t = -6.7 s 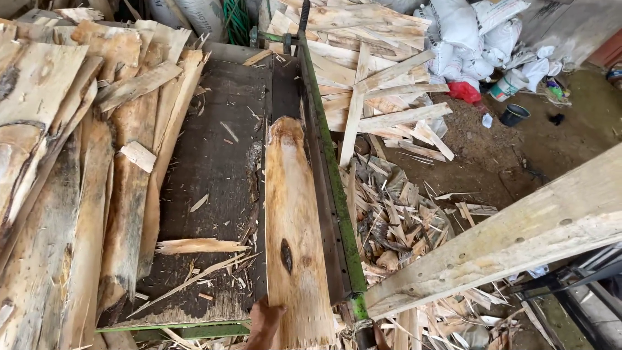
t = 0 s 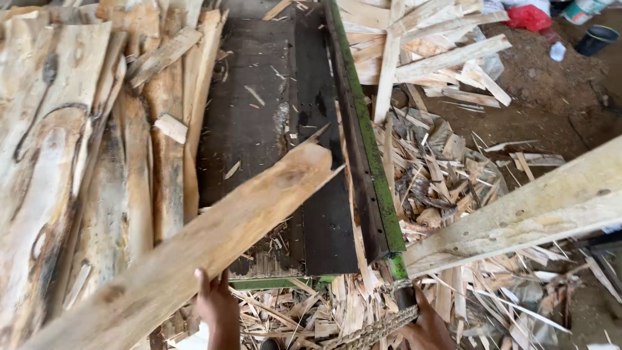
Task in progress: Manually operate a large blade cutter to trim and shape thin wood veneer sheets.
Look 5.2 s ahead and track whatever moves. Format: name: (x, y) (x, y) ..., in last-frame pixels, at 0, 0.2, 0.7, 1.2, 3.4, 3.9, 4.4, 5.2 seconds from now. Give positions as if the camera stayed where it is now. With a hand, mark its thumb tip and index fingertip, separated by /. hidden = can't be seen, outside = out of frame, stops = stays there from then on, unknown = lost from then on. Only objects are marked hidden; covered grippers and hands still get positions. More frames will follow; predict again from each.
long tan wood veneer sheet with knots: (190, 255) (174, 239) (201, 209) (211, 210) (321, 164) (323, 163) (322, 166) (320, 154)
green cutter blade lever with handle: (365, 141) (360, 135) (362, 142) (371, 130) hidden (370, 129) (358, 137) (358, 131)
left hand: (203, 273)/(213, 271) (198, 247)/(192, 255) (199, 222)/(182, 223) (202, 225)/(189, 228) (316, 236)/(314, 229) (320, 241)/(317, 237) (316, 239)/(314, 234) (317, 220)/(315, 215)
right hand: (395, 313)/(410, 280) (397, 318)/(408, 280) (396, 313)/(403, 294) (405, 312)/(413, 291) unknown

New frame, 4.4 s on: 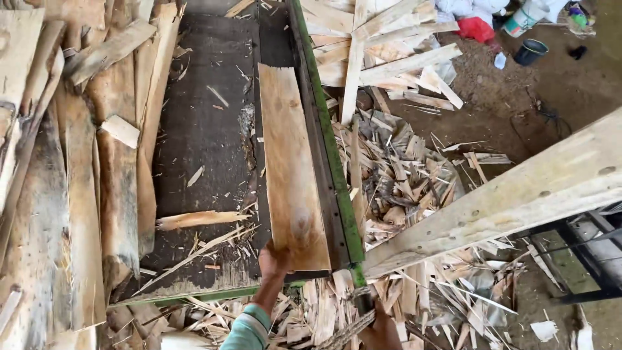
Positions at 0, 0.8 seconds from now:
long tan wood veneer sheet with knots: (291, 170) (289, 158)
left hand: (287, 245)/(284, 240) (287, 226)/(285, 221)

